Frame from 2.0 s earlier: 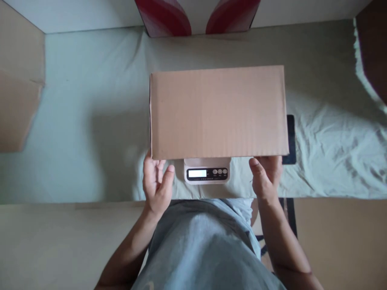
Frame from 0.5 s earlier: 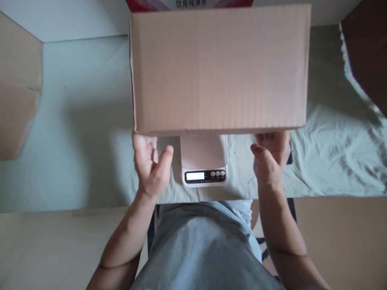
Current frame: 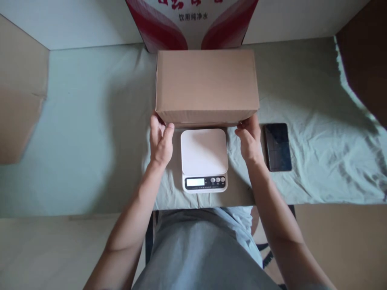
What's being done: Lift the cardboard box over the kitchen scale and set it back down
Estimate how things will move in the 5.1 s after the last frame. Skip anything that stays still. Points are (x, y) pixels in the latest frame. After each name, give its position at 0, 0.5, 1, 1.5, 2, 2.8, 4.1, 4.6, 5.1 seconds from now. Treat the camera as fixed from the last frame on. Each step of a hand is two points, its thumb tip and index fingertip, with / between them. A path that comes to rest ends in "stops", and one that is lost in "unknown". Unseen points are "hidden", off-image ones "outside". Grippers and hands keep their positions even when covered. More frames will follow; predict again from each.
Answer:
small closed brown cardboard box: (207, 86) (206, 90) (208, 89) (215, 110) (210, 120) (212, 119) (207, 91) (206, 93) (209, 86)
left hand: (177, 124)/(170, 116) (147, 127)/(146, 118) (176, 132)/(168, 111) (172, 168)/(167, 145) (167, 167)/(153, 148) (155, 173)/(146, 153) unknown
right hand: (235, 129)/(237, 114) (259, 124)/(258, 113) (235, 126)/(238, 112) (246, 160)/(252, 145) (246, 165)/(259, 138) (250, 165)/(265, 141) (242, 129)/(246, 104) (243, 131)/(253, 109) (241, 131)/(246, 110)

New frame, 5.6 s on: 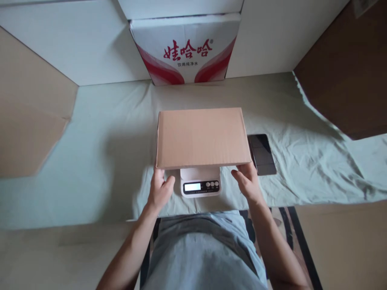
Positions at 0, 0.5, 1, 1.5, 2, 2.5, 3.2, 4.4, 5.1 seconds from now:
small closed brown cardboard box: (203, 138) (203, 137) (203, 136) (197, 104) (199, 112) (199, 112) (203, 117) (202, 137) (198, 103)
left hand: (174, 175)/(173, 158) (167, 173)/(162, 163) (173, 173)/(165, 155) (170, 137)/(166, 125) (160, 142)/(158, 130) (160, 143)/(158, 131) (148, 144)/(158, 129) (152, 162)/(156, 157) (160, 127)/(162, 120)
right hand: (231, 169)/(234, 152) (234, 167)/(235, 152) (230, 167)/(236, 149) (221, 131)/(224, 117) (231, 137)/(235, 121) (232, 137)/(235, 123) (255, 139)/(240, 127) unknown

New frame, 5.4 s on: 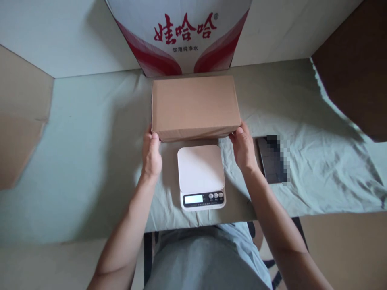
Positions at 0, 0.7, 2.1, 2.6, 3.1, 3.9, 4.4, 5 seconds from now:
small closed brown cardboard box: (195, 108) (196, 107) (196, 107) (200, 138) (203, 141) (203, 137) (206, 118) (194, 107)
left hand: (153, 135)/(156, 126) (142, 132)/(159, 128) (153, 184)/(167, 181) (145, 184)/(157, 178) (151, 186)/(155, 169) (143, 181)/(162, 177) (135, 192)/(135, 156) (144, 137)/(147, 125)
right hand: (239, 128)/(234, 116) (248, 123)/(231, 117) (263, 175)/(239, 161) (269, 172)/(247, 155) (272, 176)/(250, 153) (261, 165)/(237, 163) (289, 177)/(260, 146) (252, 123)/(235, 117)

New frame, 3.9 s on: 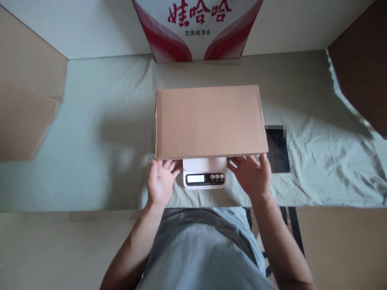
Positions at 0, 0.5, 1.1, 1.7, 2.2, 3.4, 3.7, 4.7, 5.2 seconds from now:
small closed brown cardboard box: (210, 122) (218, 96) (204, 91) (205, 93) (214, 96) (210, 122) (209, 122) (206, 89) (206, 91)
left hand: (152, 158)/(169, 158) (149, 158)/(149, 127) (155, 116)/(157, 107) (149, 112)/(160, 109) (153, 133)/(151, 114) (157, 158)/(171, 158) (146, 163)/(147, 146) (151, 112)/(163, 104) (144, 117)/(157, 114)
right hand: (267, 151)/(242, 149) (295, 152)/(269, 125) (261, 108)/(244, 103) (263, 106)/(247, 106) (277, 128)/(268, 119) (263, 153)/(242, 154) (279, 154)/(262, 139) (255, 105)/(240, 102) (266, 109)/(247, 109)

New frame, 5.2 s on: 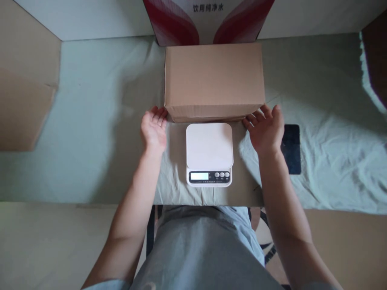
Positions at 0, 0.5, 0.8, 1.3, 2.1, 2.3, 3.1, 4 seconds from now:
small closed brown cardboard box: (215, 81) (215, 81) (219, 71) (222, 108) (218, 115) (218, 115) (238, 73) (216, 80)
left hand: (145, 110)/(159, 107) (149, 107)/(162, 102) (153, 98)/(170, 94) (156, 154)/(160, 134) (148, 155)/(161, 147) (147, 155)/(160, 153) (150, 149)/(151, 110) (162, 112)/(162, 97)
right hand: (283, 104)/(259, 104) (281, 102)/(258, 102) (290, 93)/(259, 95) (303, 147)/(278, 129) (294, 150)/(263, 139) (293, 150)/(260, 141) (341, 133)/(304, 116) (280, 103)/(254, 100)

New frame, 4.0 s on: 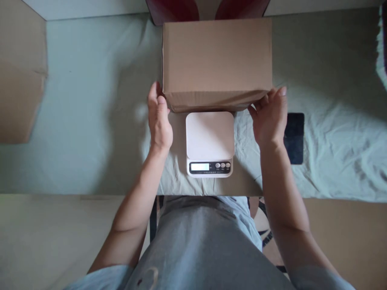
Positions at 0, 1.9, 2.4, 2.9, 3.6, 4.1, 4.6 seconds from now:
small closed brown cardboard box: (217, 63) (225, 108) (224, 105) (224, 105) (221, 54) (218, 62) (218, 62)
left hand: (159, 99)/(159, 83) (156, 159)/(164, 143) (154, 150)/(161, 135) (153, 167)/(156, 136) (156, 92)/(158, 75) (155, 99)/(158, 90) (154, 102)/(159, 92)
right hand: (287, 87)/(259, 85) (314, 152)/(277, 134) (299, 146)/(268, 137) (317, 160)/(294, 132) (296, 86)/(277, 68) (279, 94)/(264, 87) (283, 96)/(263, 89)

